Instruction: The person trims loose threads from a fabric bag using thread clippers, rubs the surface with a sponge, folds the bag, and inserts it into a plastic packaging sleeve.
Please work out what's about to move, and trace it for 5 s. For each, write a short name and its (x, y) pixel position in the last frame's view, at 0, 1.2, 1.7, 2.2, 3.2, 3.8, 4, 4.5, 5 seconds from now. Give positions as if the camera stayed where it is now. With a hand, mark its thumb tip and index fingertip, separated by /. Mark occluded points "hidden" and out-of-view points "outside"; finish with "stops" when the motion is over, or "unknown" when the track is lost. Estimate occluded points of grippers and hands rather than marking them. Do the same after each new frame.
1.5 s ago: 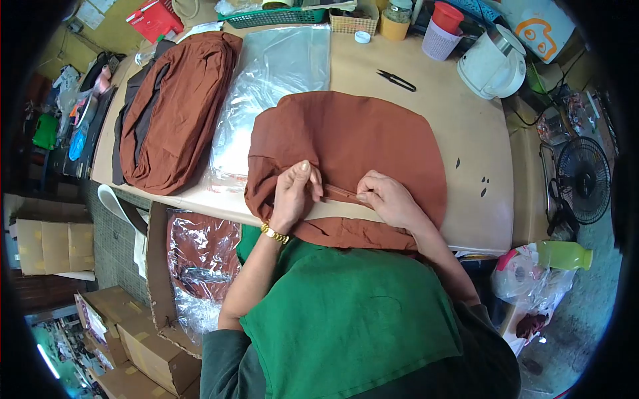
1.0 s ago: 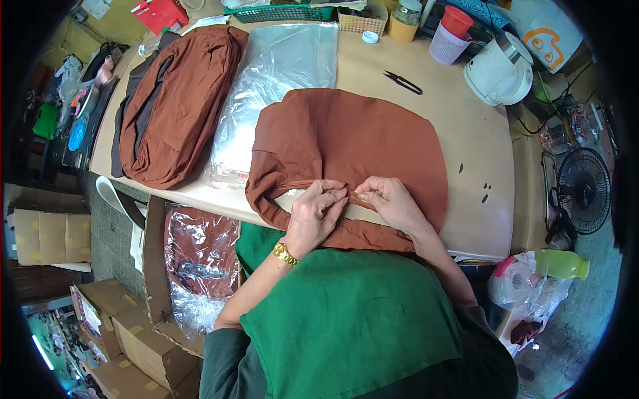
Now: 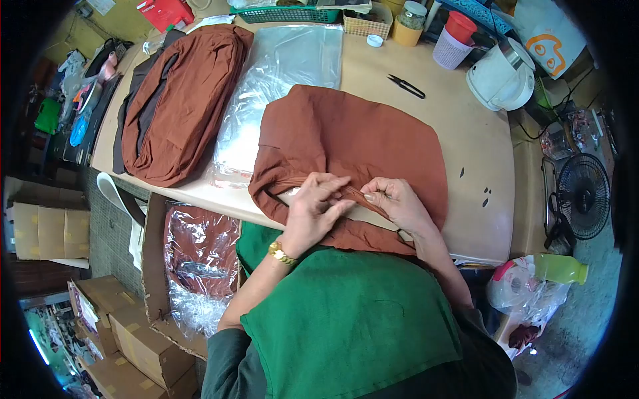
black thread clippers: (407, 87) (400, 83) (391, 123) (376, 179) (376, 185) (375, 183) (376, 183) (358, 184) (356, 189)
small grey wiping rag: (369, 198) (356, 116) stops
left hand: (348, 201)/(347, 180) (343, 196)/(339, 195) (342, 194)/(337, 191) (352, 197)/(345, 181) (349, 192)/(348, 181) (344, 188)/(343, 185) stops
right hand: (364, 194)/(362, 198) (398, 75)/(397, 70) (387, 111)/(384, 107) (360, 184)/(362, 190) (361, 197)/(362, 195) (358, 194)/(361, 192) (359, 195)/(363, 191) (368, 193)/(368, 180) (364, 191)/(362, 175)

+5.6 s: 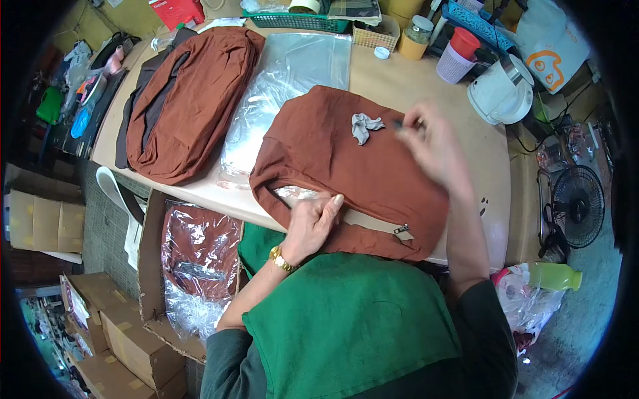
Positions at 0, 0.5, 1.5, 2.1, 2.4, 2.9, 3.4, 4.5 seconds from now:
rust-brown fabric shoulder bag: (354, 155) (350, 154) (401, 145) (399, 141) (399, 140) (399, 139) (381, 132) (362, 105)
black thread clippers: (401, 126) (418, 103) stops
small grey wiping rag: (364, 127) (366, 124) (352, 177) (340, 183) (342, 192) (335, 182) (388, 145) (386, 133)
left hand: (341, 204)/(331, 215) (300, 196)/(304, 172) (330, 204)/(325, 178) (327, 205)/(324, 179) (324, 206)/(321, 181) (325, 202)/(322, 181) (285, 189)/(294, 169) (372, 197)/(375, 185)
right hand: (402, 136)/(409, 126) (357, 155)/(357, 137) (365, 173)/(358, 169) (346, 182)/(341, 181) (346, 188)/(340, 185) (342, 184)/(337, 181) (390, 150)/(377, 137) (370, 123)/(374, 133)

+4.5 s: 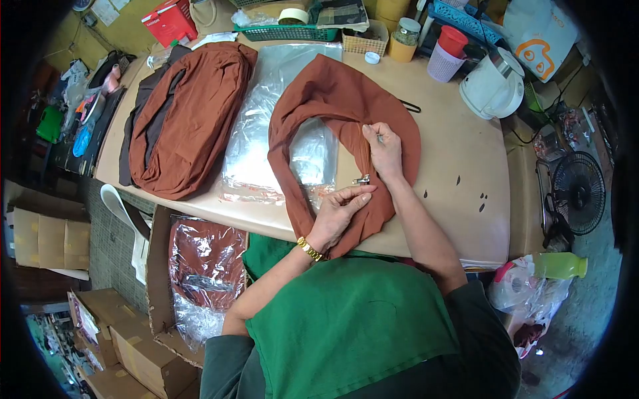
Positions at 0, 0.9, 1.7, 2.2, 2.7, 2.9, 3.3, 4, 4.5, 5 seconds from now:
rust-brown fabric shoulder bag: (354, 112) (361, 115) (361, 116) (353, 115) (349, 116) (347, 115) (349, 124) (360, 186) (362, 171) (350, 163)
small grey wiping rag: (379, 138) (370, 195) (370, 204) (369, 193) (366, 196) (358, 182) (414, 84) (419, 90) stops
left hand: (370, 201)/(373, 189) (368, 204)/(361, 182) (362, 205)/(358, 181) (363, 204)/(356, 179) (363, 206)/(356, 181) (363, 206)/(356, 181) (263, 160)/(253, 131) (281, 185)/(264, 146) (275, 130)/(265, 128) (307, 179)/(304, 150)
right hand: (364, 129)/(369, 139) (373, 197)/(370, 191) (374, 202)/(372, 195) (368, 186)/(370, 184) (364, 198)/(366, 190) (365, 177)/(368, 172) (406, 90)/(419, 84) (434, 151)/(437, 142) (454, 126)/(456, 125) (389, 194)/(393, 158)

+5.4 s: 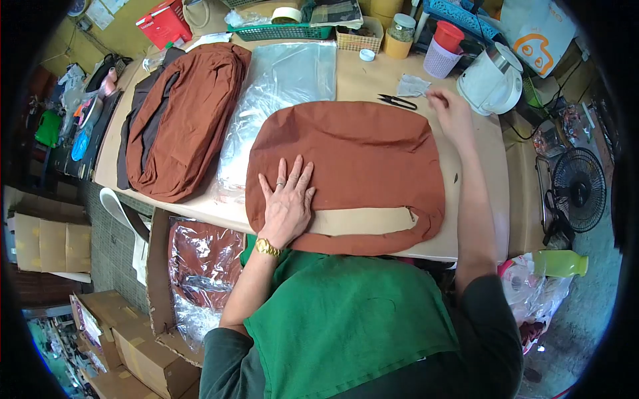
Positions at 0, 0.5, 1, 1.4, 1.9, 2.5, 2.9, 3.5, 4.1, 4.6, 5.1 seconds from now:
small grey wiping rag: (412, 86) (407, 112) (326, 192) (317, 190) (312, 190) (328, 195) (386, 202) (362, 192) (362, 193) (361, 195) (347, 191)
right hand: (431, 101)/(428, 89) (408, 108)/(416, 112) (337, 198)/(331, 199) (326, 197)/(325, 197) (320, 199)/(318, 199) (333, 204)/(334, 203) (383, 205)/(382, 204) (365, 199)/(365, 198) (366, 196)/(368, 195) (365, 201)/(366, 195) (354, 196)/(352, 189)

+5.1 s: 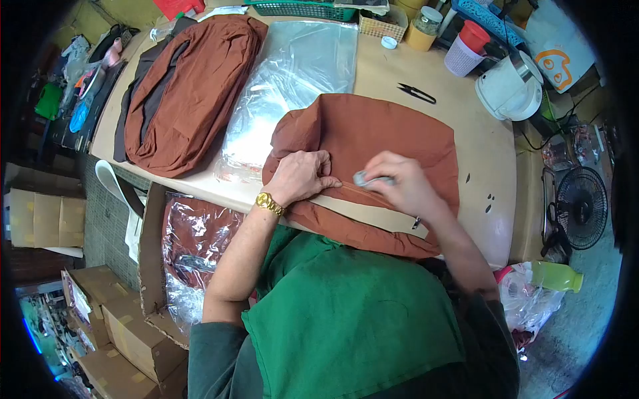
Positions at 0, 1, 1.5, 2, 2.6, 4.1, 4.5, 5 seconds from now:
rust-brown fabric shoulder bag: (366, 150) (367, 152) (363, 156) (363, 163) (354, 153) (357, 149) (359, 158) (347, 153)
small grey wiping rag: (362, 179) (352, 197) (364, 187) (414, 97) stops
left hand: (339, 183)/(320, 174) (340, 186)/(321, 175) (337, 195)/(319, 180) (287, 112)/(284, 106) (276, 93)/(278, 97) (277, 152)/(272, 154) (274, 143)/(274, 153) (271, 151)/(260, 126)
right hand: (370, 185)/(368, 178) (361, 204)/(359, 205) (368, 183)/(367, 185) (434, 131)/(435, 119) (447, 120)/(445, 119) (444, 161)/(445, 162) (454, 157)/(453, 155) (476, 163)/(489, 156)

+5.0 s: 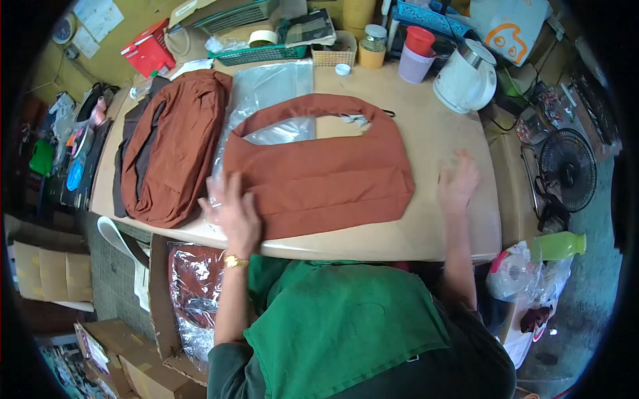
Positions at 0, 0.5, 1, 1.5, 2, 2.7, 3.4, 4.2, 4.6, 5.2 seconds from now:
rust-brown fabric shoulder bag: (319, 183) (316, 182) (325, 192) (332, 193) (331, 188) (327, 187) (329, 216) (317, 213) (318, 223) (328, 214)
left hand: (249, 194)/(236, 173) (399, 172)/(387, 144) (407, 203)/(398, 189) (274, 215)/(267, 207) (265, 228)/(269, 226) (303, 203)/(282, 172) (286, 164)/(283, 161) (270, 188)/(284, 206) (271, 195)/(287, 217) (225, 193)/(239, 177)
right hand: (440, 163)/(452, 152) (390, 201)/(404, 203) (404, 196)/(412, 188) (414, 180)/(414, 179) (424, 211)/(426, 207) (361, 203)/(367, 168) (347, 168)/(359, 151) (315, 177)/(319, 175) (278, 174)/(290, 173) (369, 148)/(381, 155)

